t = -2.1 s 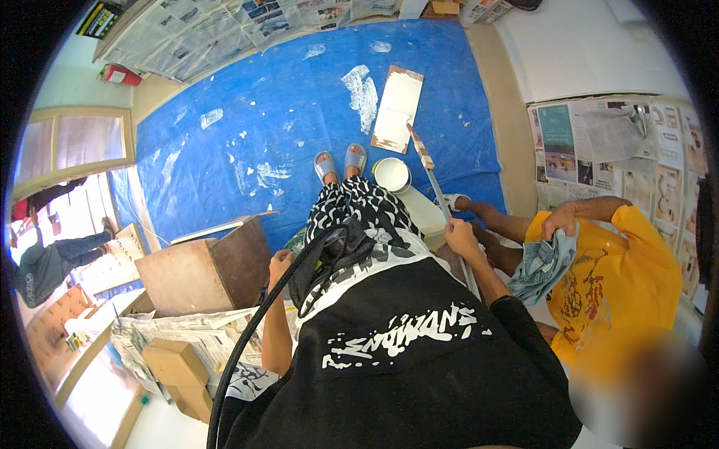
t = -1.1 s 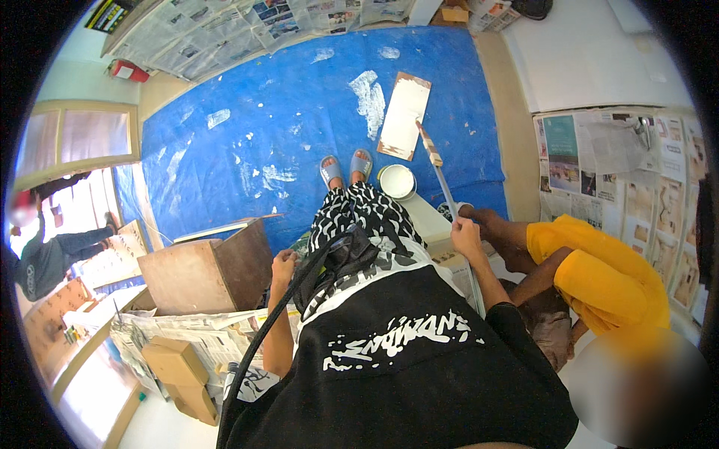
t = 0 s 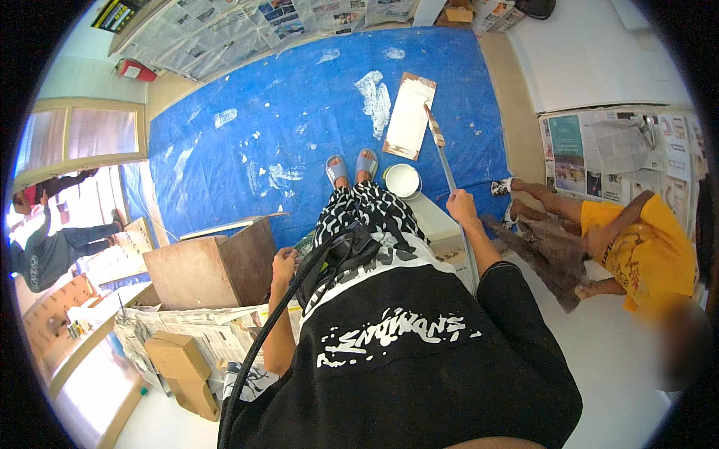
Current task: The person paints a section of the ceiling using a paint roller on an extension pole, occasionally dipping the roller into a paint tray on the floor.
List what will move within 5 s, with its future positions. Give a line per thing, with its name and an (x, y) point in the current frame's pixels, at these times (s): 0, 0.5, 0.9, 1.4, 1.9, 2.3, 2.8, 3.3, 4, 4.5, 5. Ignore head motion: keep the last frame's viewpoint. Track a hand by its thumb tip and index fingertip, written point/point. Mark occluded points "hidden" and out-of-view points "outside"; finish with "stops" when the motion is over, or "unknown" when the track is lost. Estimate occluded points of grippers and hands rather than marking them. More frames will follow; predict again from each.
paint roller on metal extension pole: (454, 191) (456, 221) (461, 196) (450, 220) (446, 201) (438, 177) (458, 168) (480, 148) (466, 147) (466, 173) (462, 206)
left hand: (295, 252)/(294, 249) (299, 250)/(296, 248) (297, 253)/(294, 251) (297, 246)/(296, 244) (307, 241)/(307, 242) (291, 219)/(289, 219) (289, 239)/(289, 239) (272, 239)/(269, 236) (280, 259)/(277, 258) (275, 262)/(274, 260) (270, 261)/(269, 258)
right hand: (452, 196)/(453, 198) (457, 234)/(456, 231) (458, 202)/(458, 204) (449, 231)/(450, 226) (452, 223)/(457, 223) (446, 210)/(452, 208) (469, 172)/(476, 169) (490, 157)/(494, 150) (475, 155)/(478, 146) (465, 175)/(466, 168) (462, 208)/(462, 207)

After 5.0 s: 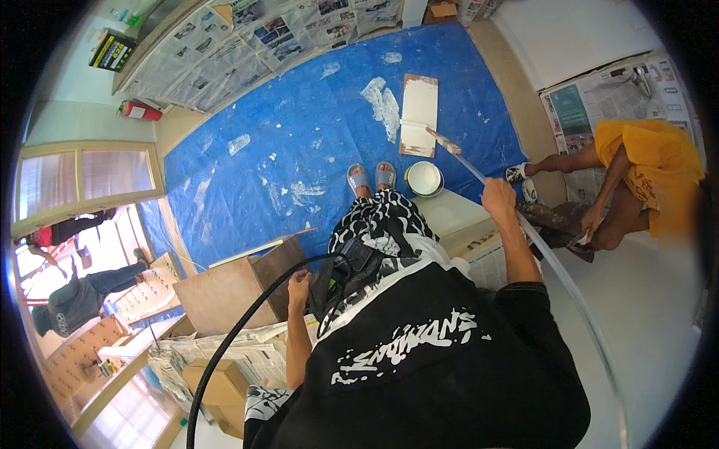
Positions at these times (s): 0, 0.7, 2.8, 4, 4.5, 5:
paint roller on metal extension pole: (490, 185) (487, 206) (426, 330) (431, 301) (443, 316) (488, 224)
left hand: (308, 274)/(306, 271) (310, 263)/(308, 263) (312, 169)/(312, 168) (294, 175)/(293, 174) (305, 168)/(305, 167) (288, 187)/(289, 187)
right hand: (490, 187)/(490, 187) (489, 212)/(487, 202) (416, 363)/(425, 351) (428, 319)/(432, 311) (440, 352)/(447, 342) (494, 244)/(496, 237)

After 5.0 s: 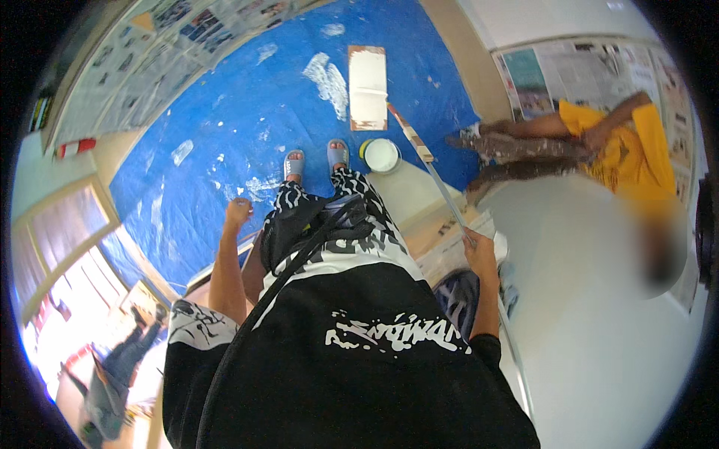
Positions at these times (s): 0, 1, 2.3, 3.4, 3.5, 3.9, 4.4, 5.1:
paint roller on metal extension pole: (460, 219) (458, 198) (450, 171) (445, 159) (445, 170) (448, 170) (459, 202) (457, 201)
left hand: (251, 203)/(251, 202) (313, 255)/(309, 255) (317, 257)/(313, 256) (310, 223)/(304, 219) (311, 209)/(306, 203) (320, 207)/(315, 202) (320, 215)/(316, 209) (321, 225)/(316, 221)
right hand: (466, 238)/(467, 229) (459, 207)/(459, 198) (448, 174)/(447, 168) (444, 164)/(443, 159) (445, 177)/(444, 174) (447, 175)/(447, 169) (461, 210)/(459, 203) (461, 210)/(459, 203)

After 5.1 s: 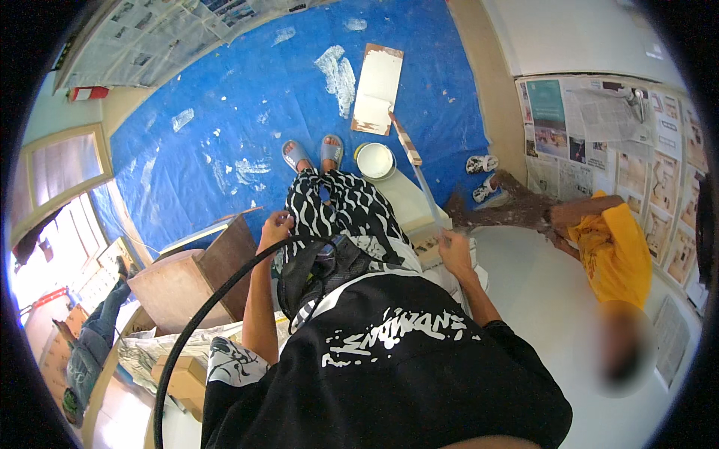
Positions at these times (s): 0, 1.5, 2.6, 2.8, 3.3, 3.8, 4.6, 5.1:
paint roller on metal extension pole: (439, 224) (411, 176) (62, 159) (38, 162) hidden hidden hidden hidden
left hand: (290, 218)/(287, 213) (278, 169)/(275, 166) (41, 192)/(45, 184) unknown
right hand: (441, 236)/(442, 228) (442, 220)/(440, 204) (231, 24)/(231, 27) (250, 4)/(249, 8) (257, 22)/(255, 24) (161, 23)/(170, 19) unknown

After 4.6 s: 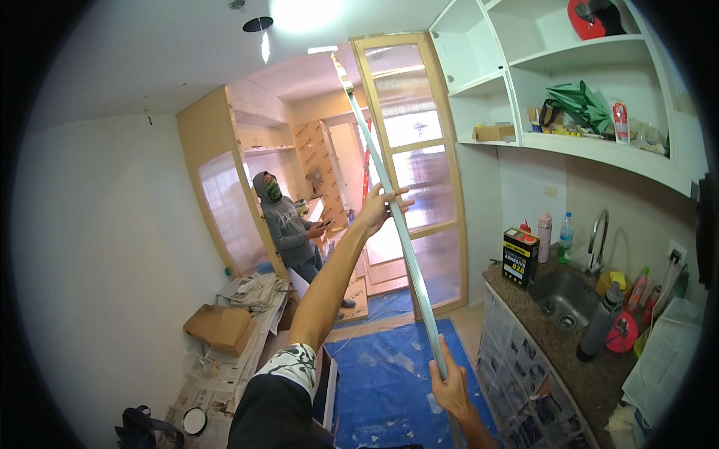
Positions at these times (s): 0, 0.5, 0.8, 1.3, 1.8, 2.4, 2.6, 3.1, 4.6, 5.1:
paint roller on metal extension pole: (402, 230) (385, 199) (382, 188) (381, 179) (383, 170) (393, 190) (424, 233) (489, 333) (351, 204) (337, 178)
left hand: (394, 192)/(395, 181) (379, 169)/(380, 158) (375, 156)/(375, 144) (375, 147)/(372, 135) (375, 134)/(374, 124) (387, 156)/(385, 135) (416, 190)/(411, 158) (499, 440)/(533, 348) (348, 178)/(357, 171) (332, 145)/(339, 138)
right hand: (435, 365)/(444, 339) (406, 297)/(409, 277) (400, 272)/(402, 252) (397, 252)/(400, 233) (397, 236)/(400, 219) (423, 342)/(429, 314) (452, 430)/(457, 421) outside (363, 308)/(367, 286) (343, 252)/(346, 233)

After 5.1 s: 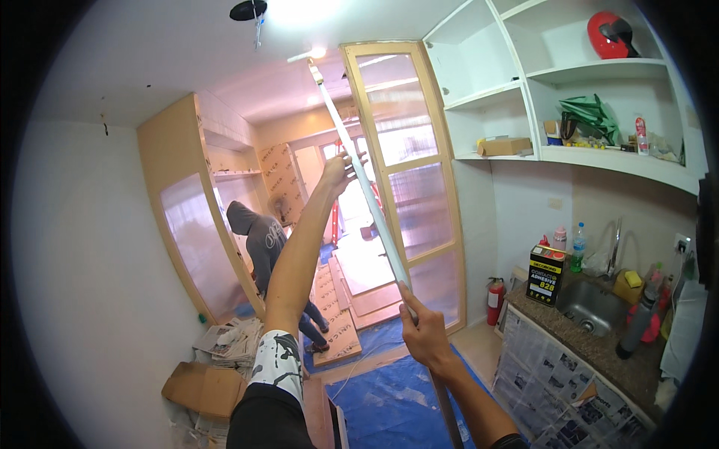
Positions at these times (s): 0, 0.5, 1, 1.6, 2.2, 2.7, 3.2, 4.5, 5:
paint roller on metal extension pole: (372, 202) (409, 243) (533, 393) (396, 241) (362, 215) (334, 213) (346, 270) (355, 326) (269, 313)
left hand: (351, 158)/(357, 150) (380, 185)/(388, 169) (510, 301)/(496, 231) (359, 168)/(368, 157) (342, 177)/(350, 170) (318, 171)/(326, 163) (324, 212)/(333, 190) (352, 321)/(358, 296) (257, 270)/(271, 253)
right hand: (405, 309)/(405, 282) (459, 430)/(464, 404) unknown

